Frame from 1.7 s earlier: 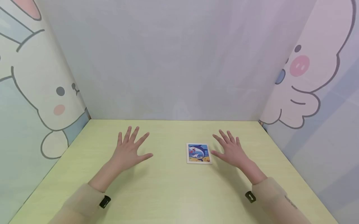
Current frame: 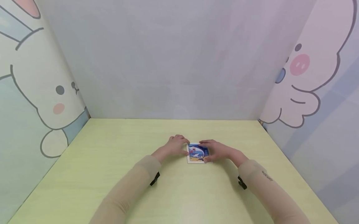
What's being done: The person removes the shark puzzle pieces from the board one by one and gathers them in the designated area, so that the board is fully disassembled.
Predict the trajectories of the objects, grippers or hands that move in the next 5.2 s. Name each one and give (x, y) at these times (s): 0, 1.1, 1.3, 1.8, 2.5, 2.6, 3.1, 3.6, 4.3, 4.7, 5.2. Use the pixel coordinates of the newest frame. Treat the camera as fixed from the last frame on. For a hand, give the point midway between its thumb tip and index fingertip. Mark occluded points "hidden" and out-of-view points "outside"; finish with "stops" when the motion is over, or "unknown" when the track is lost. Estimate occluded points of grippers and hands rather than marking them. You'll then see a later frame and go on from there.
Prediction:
blue and white corner puzzle piece: (192, 147) (192, 147) (192, 147) (192, 146) (192, 145) (193, 145) (193, 145) (192, 145) (192, 145) (191, 142) (182, 140)
left hand: (190, 150) (190, 151) (190, 150) (190, 147) (191, 145) (191, 145) (191, 145) (192, 145) (192, 145) (190, 141) (182, 138)
right hand: (202, 154) (198, 151) stops

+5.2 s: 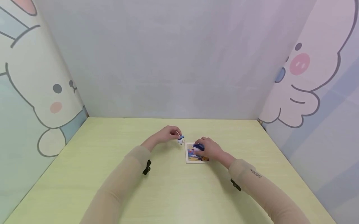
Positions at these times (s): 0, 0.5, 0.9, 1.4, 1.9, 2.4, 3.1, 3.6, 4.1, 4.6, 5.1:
blue and white corner puzzle piece: (181, 140) (167, 136) (156, 137) (153, 140) stops
left hand: (181, 138) (166, 134) (154, 135) (152, 138) (157, 136) (169, 135) (186, 138) (194, 147) stops

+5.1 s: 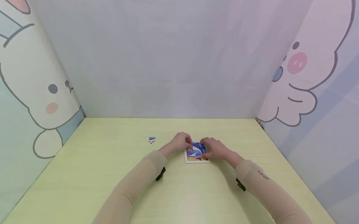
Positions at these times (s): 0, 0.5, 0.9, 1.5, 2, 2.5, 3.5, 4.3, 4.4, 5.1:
dark blue edge puzzle piece: (196, 145) (196, 145) (196, 144) (189, 140) (178, 137) (167, 137) (165, 139) stops
left hand: (192, 147) (194, 146) (193, 144) (187, 140) (176, 136) (164, 136) (167, 135) (188, 138) (191, 139) (202, 147)

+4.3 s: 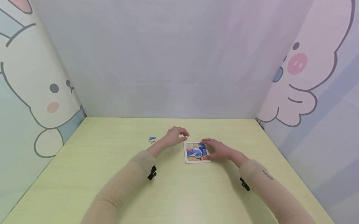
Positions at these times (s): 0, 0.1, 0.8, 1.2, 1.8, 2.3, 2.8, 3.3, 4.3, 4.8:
light blue corner puzzle piece: (203, 146) (203, 146) (203, 146) (203, 146) (203, 145) (202, 144) (202, 144) (200, 142) (181, 135) (179, 138)
left hand: (188, 138) (191, 139) (202, 146) (201, 148) (200, 150) (201, 147) (202, 144) (199, 140) (180, 133) (178, 136)

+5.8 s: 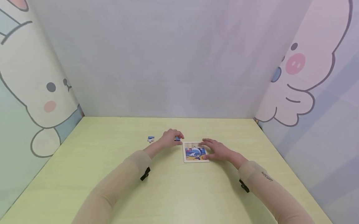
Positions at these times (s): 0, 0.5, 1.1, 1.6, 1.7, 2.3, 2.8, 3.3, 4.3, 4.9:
blue and red edge puzzle piece: (189, 152) (189, 152) (189, 152) (189, 152) (189, 152) (188, 150) (182, 146) (172, 145) (150, 148) (149, 149)
left hand: (183, 142) (187, 152) (187, 154) (187, 154) (187, 153) (187, 149) (180, 146) (170, 144) (146, 146) (146, 145)

